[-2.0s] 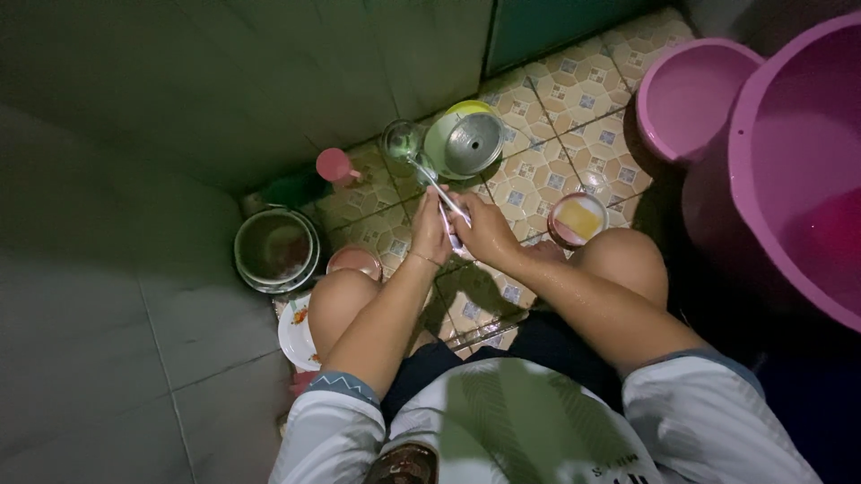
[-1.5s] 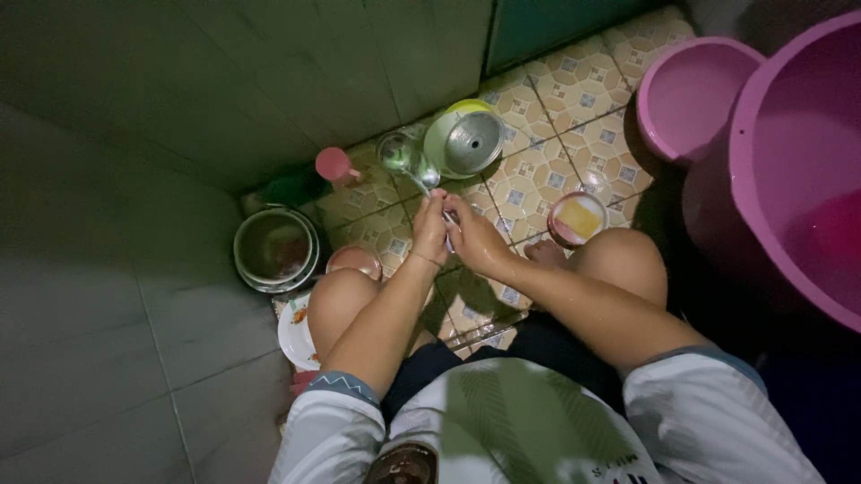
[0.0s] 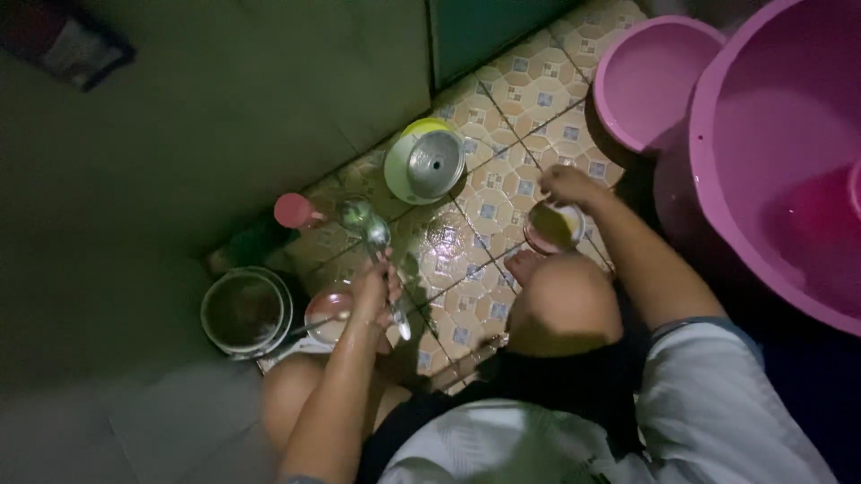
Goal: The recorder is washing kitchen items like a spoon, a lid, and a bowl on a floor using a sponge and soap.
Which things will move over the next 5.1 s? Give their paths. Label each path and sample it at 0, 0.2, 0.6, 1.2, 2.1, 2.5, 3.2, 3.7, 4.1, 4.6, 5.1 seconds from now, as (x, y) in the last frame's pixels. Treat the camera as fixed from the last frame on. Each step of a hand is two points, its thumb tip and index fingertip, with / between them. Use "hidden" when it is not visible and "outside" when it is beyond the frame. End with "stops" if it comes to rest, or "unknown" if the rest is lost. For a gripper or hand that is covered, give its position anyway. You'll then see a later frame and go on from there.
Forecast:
metal ladle: (366, 239) (377, 222) (383, 205) (383, 205) (390, 207) (390, 206) (391, 191) (374, 204) (378, 203) (363, 204) (364, 193)
metal spoon: (389, 276) (394, 270) (396, 256) (394, 251) (401, 254) (401, 251) (402, 242) (386, 255) (387, 257) (381, 252) (382, 244)
yellow sponge: (552, 223) (552, 223) hidden hidden hidden hidden (564, 211) (556, 215) (563, 202) (584, 173) (592, 157)
left hand: (386, 261)/(390, 248) (393, 253)/(401, 245) (393, 235)/(405, 233) (391, 238)/(400, 233) (396, 241)/(399, 258) (396, 240)/(400, 259) (398, 232)/(402, 240) (385, 247)/(390, 247) (389, 247)/(393, 241) (382, 247)/(382, 244) (381, 239)/(384, 232)
right hand: (537, 177)/(540, 184) (539, 191)/(548, 181) (548, 202)/(564, 189) (559, 184)/(569, 183) (563, 202)/(577, 207) (551, 192)/(567, 185) (556, 205)/(571, 198) (557, 221)/(566, 206) (549, 206)/(561, 204) (567, 159)/(571, 166) (575, 142)/(578, 151)

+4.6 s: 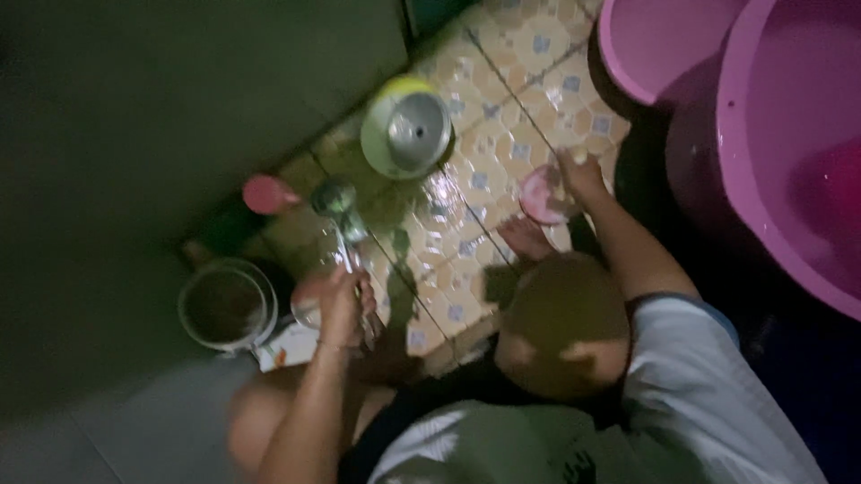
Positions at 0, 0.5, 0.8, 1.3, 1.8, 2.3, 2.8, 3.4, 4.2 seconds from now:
metal ladle: (338, 226) (338, 217) (339, 214) (337, 205) (370, 183) (356, 190) (350, 193) stops
metal spoon: (361, 276) (360, 270) (361, 269) (364, 265) (390, 261) (383, 252) (384, 252) (384, 248) (384, 242)
yellow sponge: (574, 167) (583, 153) (582, 151) (531, 125) (363, 213) (369, 231) stops
left hand: (361, 270)/(361, 268) (360, 264)/(362, 256) (358, 262)/(364, 244) (363, 258)/(360, 238) (394, 245)/(396, 233) (387, 239)/(387, 234) (380, 237)/(386, 232) (380, 239)/(385, 227) (376, 232)/(381, 221)
right hand: (557, 152)/(561, 156) (565, 136)/(568, 142) (564, 134)/(573, 139) (520, 117)/(506, 114) (367, 227)/(365, 188) (372, 234)/(376, 215) (380, 238)/(376, 219) (376, 241)/(378, 226) (373, 237)/(381, 225)

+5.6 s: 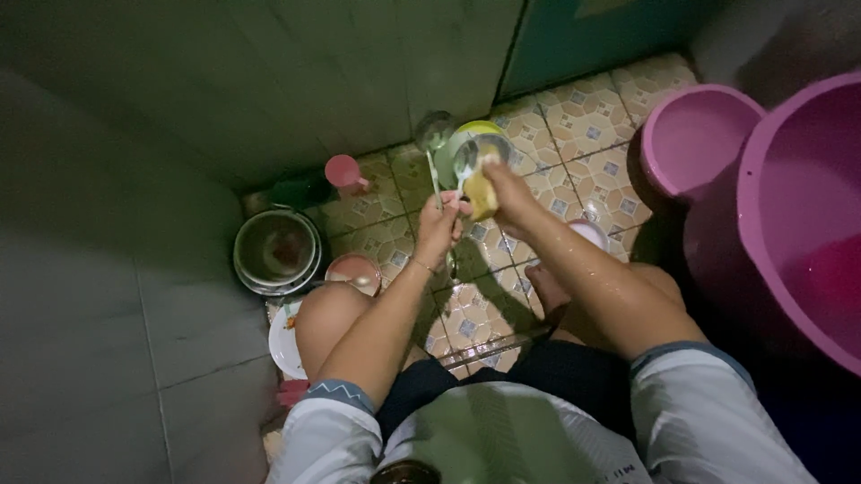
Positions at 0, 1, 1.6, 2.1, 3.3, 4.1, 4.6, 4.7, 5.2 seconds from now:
metal ladle: (432, 155) (441, 166) (422, 166) (419, 168) (416, 167) (382, 162) (414, 170) (424, 169) (425, 165)
metal spoon: (459, 202) (492, 226) (483, 226) (473, 219) (469, 231) (460, 204) (470, 188) (476, 182) (473, 175)
yellow sponge: (480, 192) (484, 189) (476, 198) (483, 191) (465, 225) (499, 213) (512, 168) (514, 160) (509, 155)
left hand: (453, 199)/(455, 195) (454, 202)/(456, 210) (444, 196)/(447, 196) (436, 196)/(434, 207) (435, 195)/(438, 205) (412, 186)/(415, 193) (436, 201)/(439, 199) (443, 204)/(445, 203) (444, 203)/(450, 202)
right hand: (488, 163)/(475, 165) (477, 205)/(476, 194) (472, 220)/(468, 210) (470, 201)/(472, 204) (454, 231)/(454, 223) (486, 220)/(486, 215) (496, 167)/(501, 164) (499, 154)/(503, 153) (501, 139)/(501, 138)

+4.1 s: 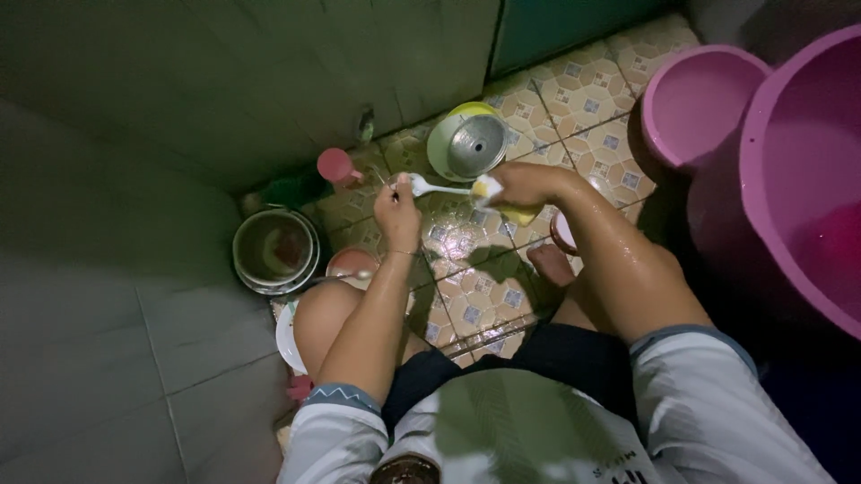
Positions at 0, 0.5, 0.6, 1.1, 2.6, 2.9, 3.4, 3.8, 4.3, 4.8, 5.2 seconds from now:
metal ladle: (371, 153) (406, 158) (415, 156) (416, 153) (447, 161) (437, 166) (434, 164) (429, 159) stops
metal spoon: (455, 191) (464, 173) (469, 167) (466, 160) (486, 173) (483, 176) (475, 191) (464, 199) stops
yellow sponge: (495, 198) (504, 150) (505, 141) (501, 136) (526, 121) (521, 121) (484, 158) (473, 175) stops
left hand: (404, 176)/(408, 182) (430, 189)/(434, 186) (437, 191)/(440, 190) (439, 191)/(444, 189) (461, 207)/(464, 207) (456, 208)/(455, 207) (453, 207)/(454, 209) (450, 202)/(450, 202) stops
right hand: (482, 206)/(481, 200) (488, 150)/(493, 146) (489, 136)/(495, 135) (491, 120)/(491, 119) (520, 104)/(522, 98) (514, 112)/(516, 103) (481, 168)/(482, 156) (471, 189)/(475, 172) stops

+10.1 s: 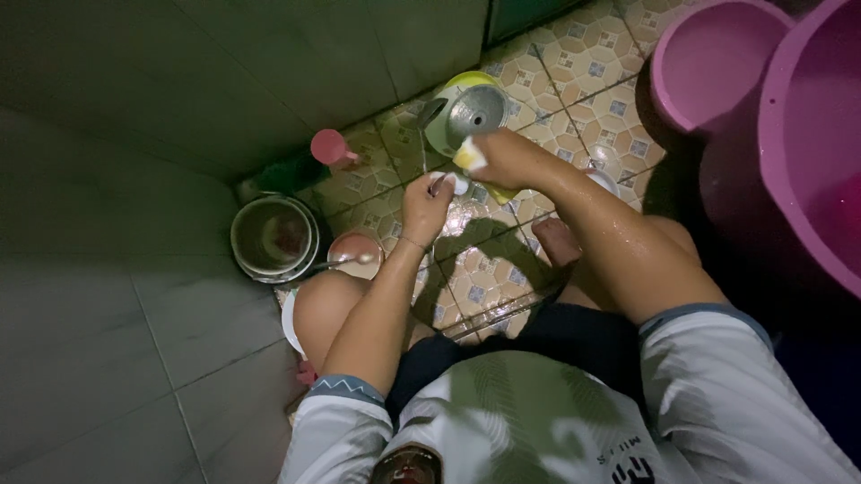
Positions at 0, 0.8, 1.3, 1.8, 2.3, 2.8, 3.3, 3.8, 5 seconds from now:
metal ladle: (424, 136) (425, 135) (425, 134) (425, 135) (430, 138) (432, 142) (433, 139) (427, 137) (394, 139)
metal spoon: (465, 180) (466, 180) (467, 180) (466, 181) (466, 186) (466, 187) (468, 187) (472, 170) (465, 138)
yellow sponge: (472, 160) (473, 160) (473, 160) (472, 161) (470, 163) (468, 165) (469, 163) (490, 136) (586, 84)
left hand: (452, 179)/(455, 183) (453, 179)/(452, 185) (453, 178)/(454, 187) (454, 180)/(452, 186) (456, 184)/(455, 188) (458, 187)/(456, 190) (458, 186)/(457, 190) (452, 181)/(454, 184) (427, 170)/(431, 171)
right hand: (472, 176)/(474, 158) (473, 176)/(477, 158) (472, 176)/(475, 159) (471, 176)/(476, 161) (471, 178)/(476, 160) (469, 180)/(471, 162) (468, 179)/(472, 161) (477, 135)/(493, 118) (594, 66)/(583, 80)

